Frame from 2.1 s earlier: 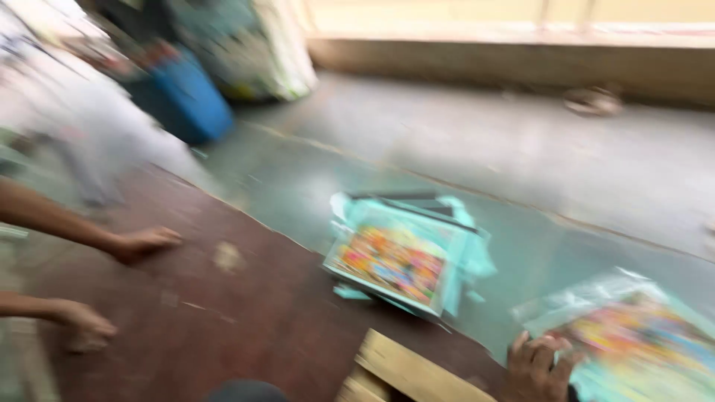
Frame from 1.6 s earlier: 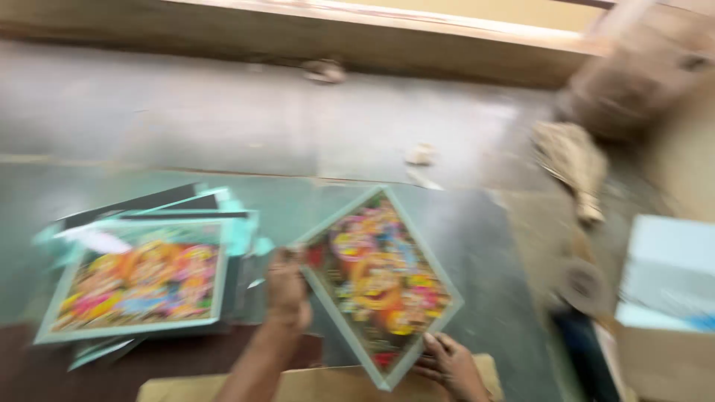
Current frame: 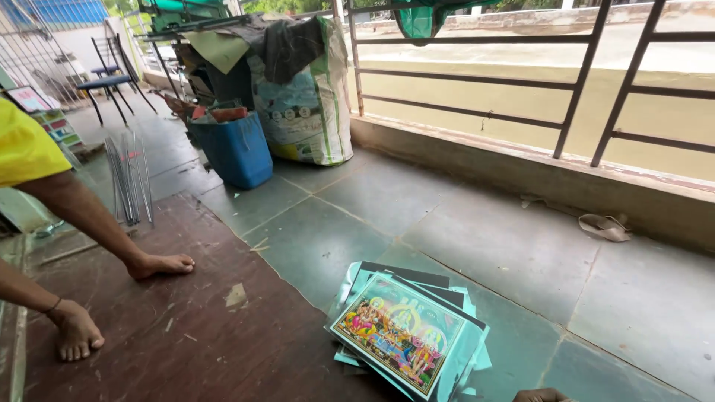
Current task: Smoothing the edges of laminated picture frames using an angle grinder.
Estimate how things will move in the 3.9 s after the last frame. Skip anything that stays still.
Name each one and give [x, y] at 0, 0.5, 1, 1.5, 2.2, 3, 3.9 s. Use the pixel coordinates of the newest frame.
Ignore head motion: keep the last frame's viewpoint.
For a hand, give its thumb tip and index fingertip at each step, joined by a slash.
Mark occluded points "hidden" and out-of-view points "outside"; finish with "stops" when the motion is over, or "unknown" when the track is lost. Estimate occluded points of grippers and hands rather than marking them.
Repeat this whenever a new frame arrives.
left hand: [573, 394]/outside [592, 400]/outside outside outside outside outside outside

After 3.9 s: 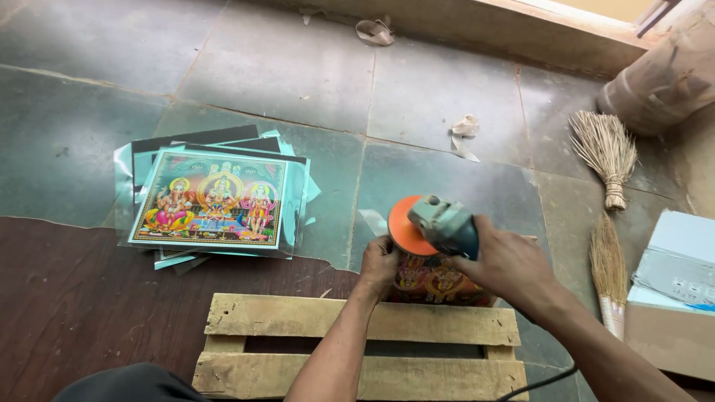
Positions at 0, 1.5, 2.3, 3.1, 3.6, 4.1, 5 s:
laminated deity picture board: [441, 279] [441, 278] [460, 259] [460, 260] [443, 270] [465, 265] [455, 268]
angle grinder with orange disc: [447, 227] [686, 272] [613, 236] [586, 230] [642, 293] [594, 259] [570, 243]
left hand: [406, 241]/[411, 242] [515, 271]/[499, 238] [428, 217]/[430, 212] [436, 231]/[441, 231] [522, 250]/[517, 261] [418, 232]/[415, 225] [412, 248]/[415, 241]
right hand: [455, 265]/[476, 230] [659, 284]/[665, 280] [595, 272]/[644, 248] [576, 269]/[628, 238] [625, 310]/[647, 308] [585, 287]/[627, 280] [556, 272]/[601, 248]

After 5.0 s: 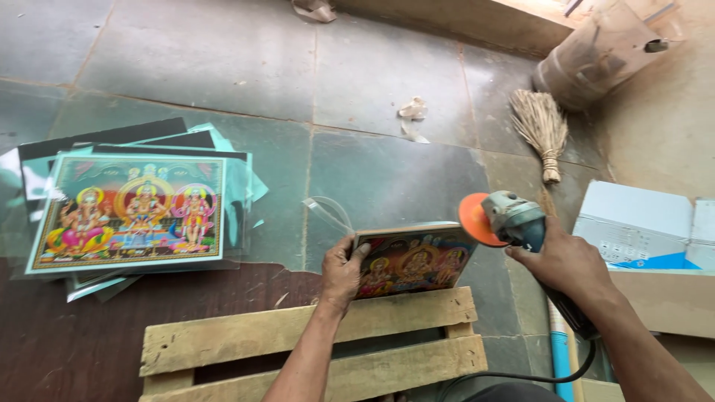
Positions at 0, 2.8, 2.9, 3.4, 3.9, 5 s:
laminated deity picture board: [413, 262] outside stops
laminated deity picture board: [134, 212] [382, 217] [386, 234] [391, 264] [400, 262] [415, 234]
angle grinder with orange disc: [520, 223] [589, 266] [579, 245] [416, 202] [529, 216] [584, 244]
left hand: [369, 244]/[372, 236] [342, 164]/[338, 164] [350, 192]/[348, 192] [368, 222]/[373, 217] [373, 215]/[380, 218] [377, 211]/[371, 200]
right hand: [508, 254]/[546, 226] [562, 285]/[598, 260] [556, 282]/[593, 258] [416, 249]/[450, 207] [516, 250]/[562, 218] [565, 272]/[592, 262]

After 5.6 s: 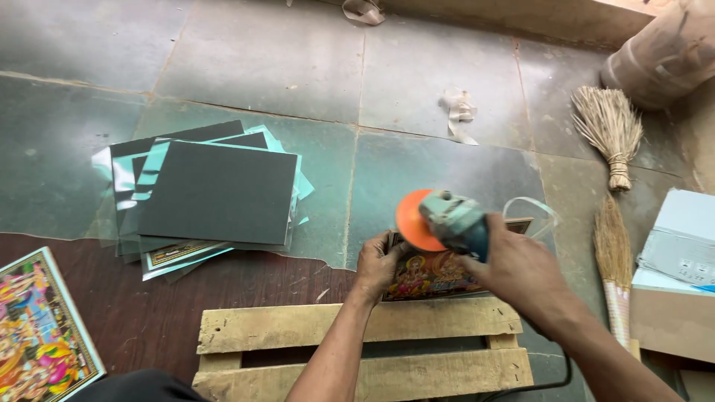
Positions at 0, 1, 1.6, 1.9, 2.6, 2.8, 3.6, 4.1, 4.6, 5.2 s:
laminated deity picture board: [441, 271] [495, 265] [460, 277] [459, 285] [486, 261] [500, 261] [530, 262] [518, 254] [470, 260] [454, 259]
angle grinder with orange disc: [456, 223] [642, 298] [565, 221] [511, 208] [641, 236] [616, 241] [651, 244] [641, 291] [515, 227] [503, 225]
left hand: [407, 242]/[410, 235] [482, 240]/[471, 239] [438, 219]/[443, 210] [446, 234]/[455, 225] [437, 238]/[442, 228] [438, 237]/[443, 226] [444, 240]/[446, 228] [541, 226]/[539, 232] [402, 230]/[403, 220] [403, 237]/[402, 231]
right hand: [458, 262]/[491, 227] [620, 315]/[635, 303] [554, 267]/[603, 233] [506, 255]/[550, 214] [618, 271]/[683, 259] [597, 285]/[651, 261] [630, 278]/[685, 267] [626, 312]/[639, 308] [514, 271]/[548, 235] [502, 260]/[535, 233]

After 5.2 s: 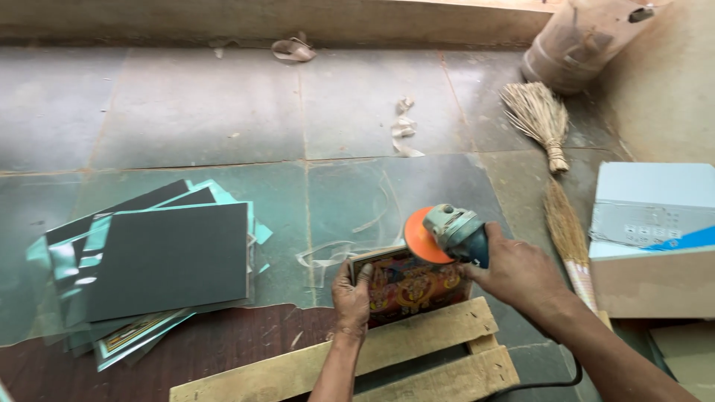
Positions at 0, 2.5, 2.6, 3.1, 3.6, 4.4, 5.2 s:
laminated deity picture board: [411, 286] outside stops
laminated deity picture board: [170, 261] [122, 237] [192, 184] [389, 276] [392, 292] [407, 285] [384, 280]
angle grinder with orange disc: [458, 234] hidden [530, 268] [484, 214] [402, 223] [550, 235] [599, 229]
left hand: [370, 264]/[369, 258] [167, 201]/[174, 200] [163, 124]/[154, 134] [337, 239]/[335, 235] [348, 251]/[355, 244] [350, 235]/[352, 241] [428, 217]/[438, 217]

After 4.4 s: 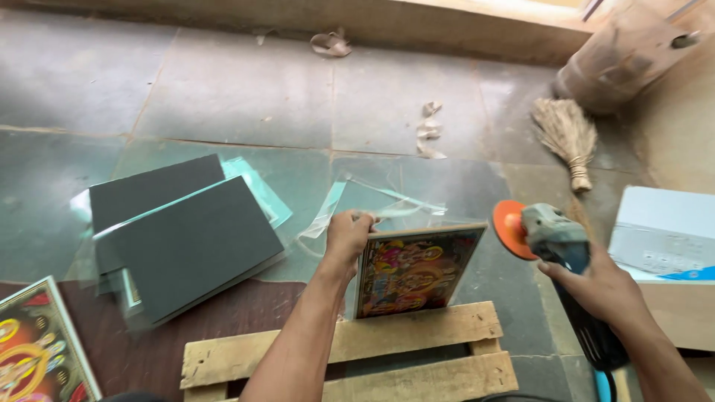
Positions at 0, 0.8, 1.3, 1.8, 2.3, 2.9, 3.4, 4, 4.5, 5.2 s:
laminated deity picture board: [416, 271] [396, 260] [419, 277] [414, 281] [429, 276] [430, 272] [414, 254] [427, 272] [438, 278] [423, 243]
angle grinder with orange disc: [556, 240] [603, 238] [463, 226] [446, 228] [554, 226] [628, 268] [555, 221] [485, 218] [607, 259] [569, 244]
left hand: [369, 217]/[370, 223] [443, 206]/[453, 208] [374, 255]/[375, 248] [375, 251]/[376, 249] [373, 243]/[374, 261] [447, 242]/[447, 239] [385, 225]/[387, 213] [403, 240]/[403, 232] [417, 244]/[413, 240] [373, 212]/[369, 203]
right hand: [542, 270]/[581, 241] [583, 266]/[611, 256] [463, 262]/[492, 224] [445, 264]/[476, 231] [544, 253]/[588, 227] [611, 296]/[633, 283] [544, 261]/[590, 229] [483, 256]/[524, 218] [583, 278]/[625, 273] [554, 274]/[590, 253]

